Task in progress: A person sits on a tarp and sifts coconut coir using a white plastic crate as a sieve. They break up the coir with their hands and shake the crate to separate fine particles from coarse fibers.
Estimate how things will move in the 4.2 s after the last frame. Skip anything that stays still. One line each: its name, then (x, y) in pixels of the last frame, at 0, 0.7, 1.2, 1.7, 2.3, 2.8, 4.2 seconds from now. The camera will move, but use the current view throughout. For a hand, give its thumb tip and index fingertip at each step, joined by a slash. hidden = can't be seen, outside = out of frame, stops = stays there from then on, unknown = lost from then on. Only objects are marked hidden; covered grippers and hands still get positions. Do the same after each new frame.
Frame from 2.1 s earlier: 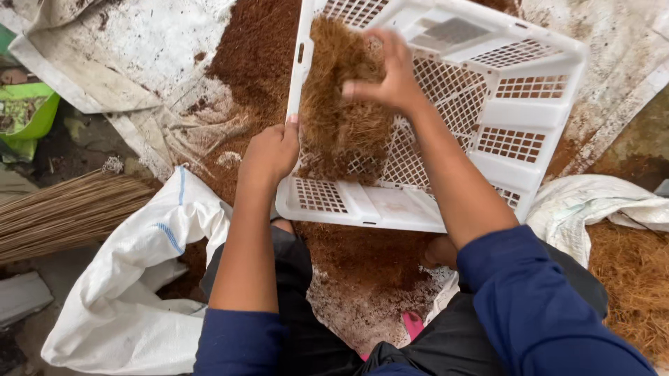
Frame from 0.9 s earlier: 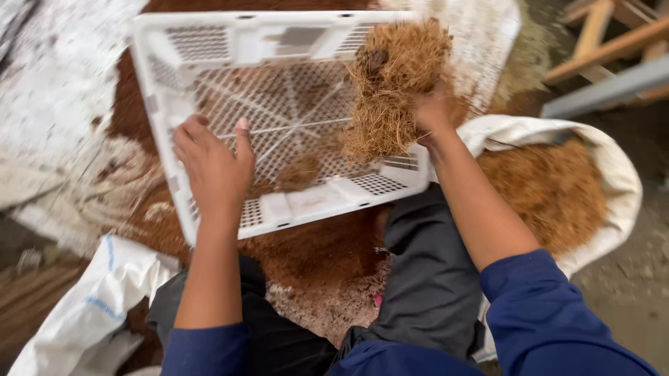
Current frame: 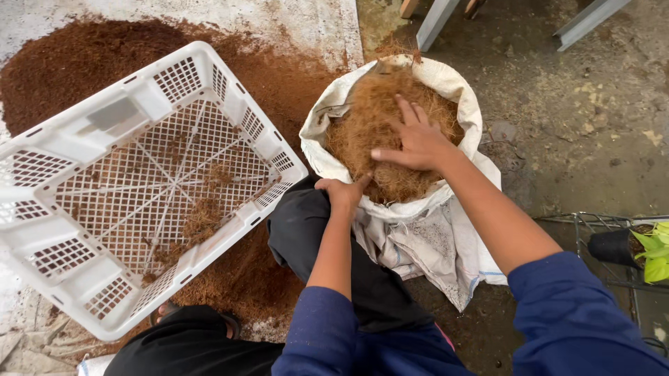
white plastic crate: (152, 186) (152, 186) (152, 186) (156, 188) (172, 182) (169, 181) (128, 206)
large clump of coarse coir fibers: (389, 120) (403, 129) hidden hidden hidden hidden hidden
small handful of coir fibers: (202, 219) (202, 219) (202, 219) (202, 219) hidden hidden (309, 98)
left hand: (374, 191)/(335, 194) (375, 184)/(359, 173) (360, 180)/(341, 191) (72, 257)/(49, 268) (95, 277)/(98, 282) (106, 277)/(107, 282) (99, 226)/(59, 232)
right hand: (372, 157)/(384, 125) (359, 190)/(356, 165) (372, 121)/(372, 119) (196, 161)/(195, 152) (130, 299)/(130, 265) (123, 304)/(130, 296) (317, 128)/(313, 95)

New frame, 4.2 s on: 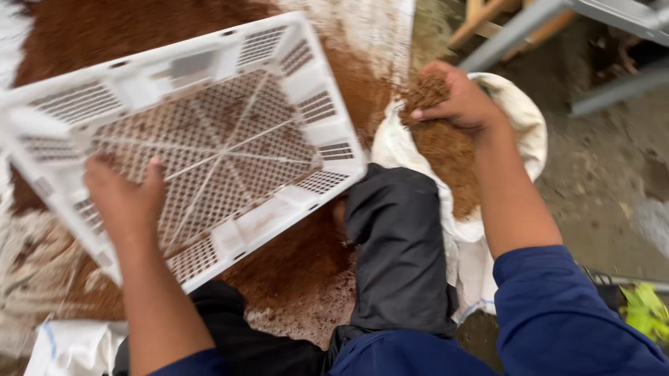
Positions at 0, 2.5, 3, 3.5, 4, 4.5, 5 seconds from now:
white plastic crate: (199, 151) (279, 179) stops
white woven sack with blue stitching: (75, 350) hidden (69, 179) (130, 182) (169, 164) (211, 139) (200, 152)
right hand: (415, 123)/(420, 90) (319, 137)/(303, 98) (273, 186)/(256, 139) (284, 144)/(254, 133) (296, 108)/(291, 98) (321, 108)/(317, 93) (335, 160)/(322, 107)

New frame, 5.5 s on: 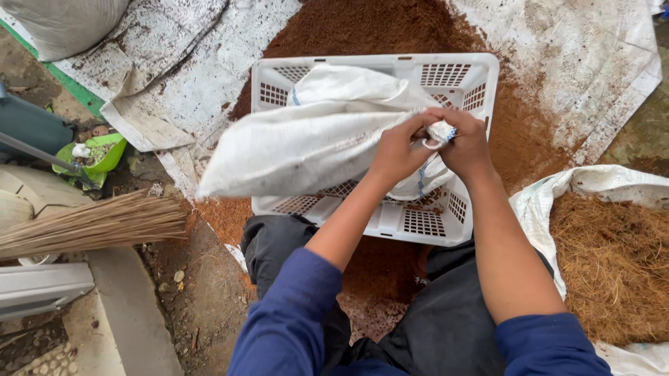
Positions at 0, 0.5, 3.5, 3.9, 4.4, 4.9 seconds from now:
white woven sack with blue stitching: (324, 136) (342, 148) (387, 128) (365, 151) (406, 108) outside
left hand: (440, 153)/(437, 125) (246, 236)/(231, 230) (166, 32)/(122, 30) (361, 139)/(346, 138) (351, 195)/(326, 149) (292, 142)/(273, 120)
right hand: (422, 134)/(426, 123) (449, 115)/(457, 133) outside (398, 189)/(481, 86) (562, 24)/(591, 22) outside

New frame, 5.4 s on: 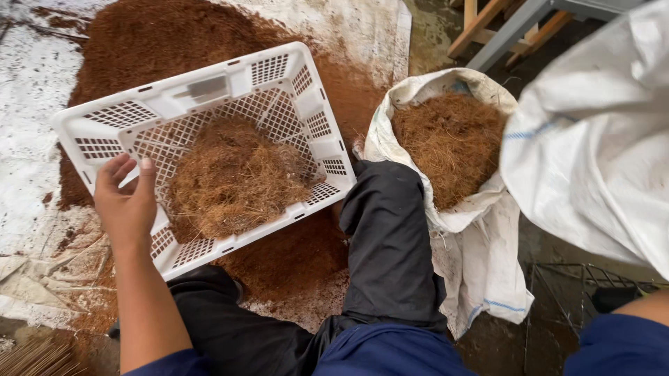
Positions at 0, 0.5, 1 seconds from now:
white woven sack with blue stitching: (596, 146) (578, 246) (500, 252)
left hand: (149, 166)/(131, 162) (127, 173)/(115, 173) (140, 232)/(127, 253)
right hand: (620, 232)/(633, 237) (621, 239)/(640, 247) (506, 145)/(514, 125)

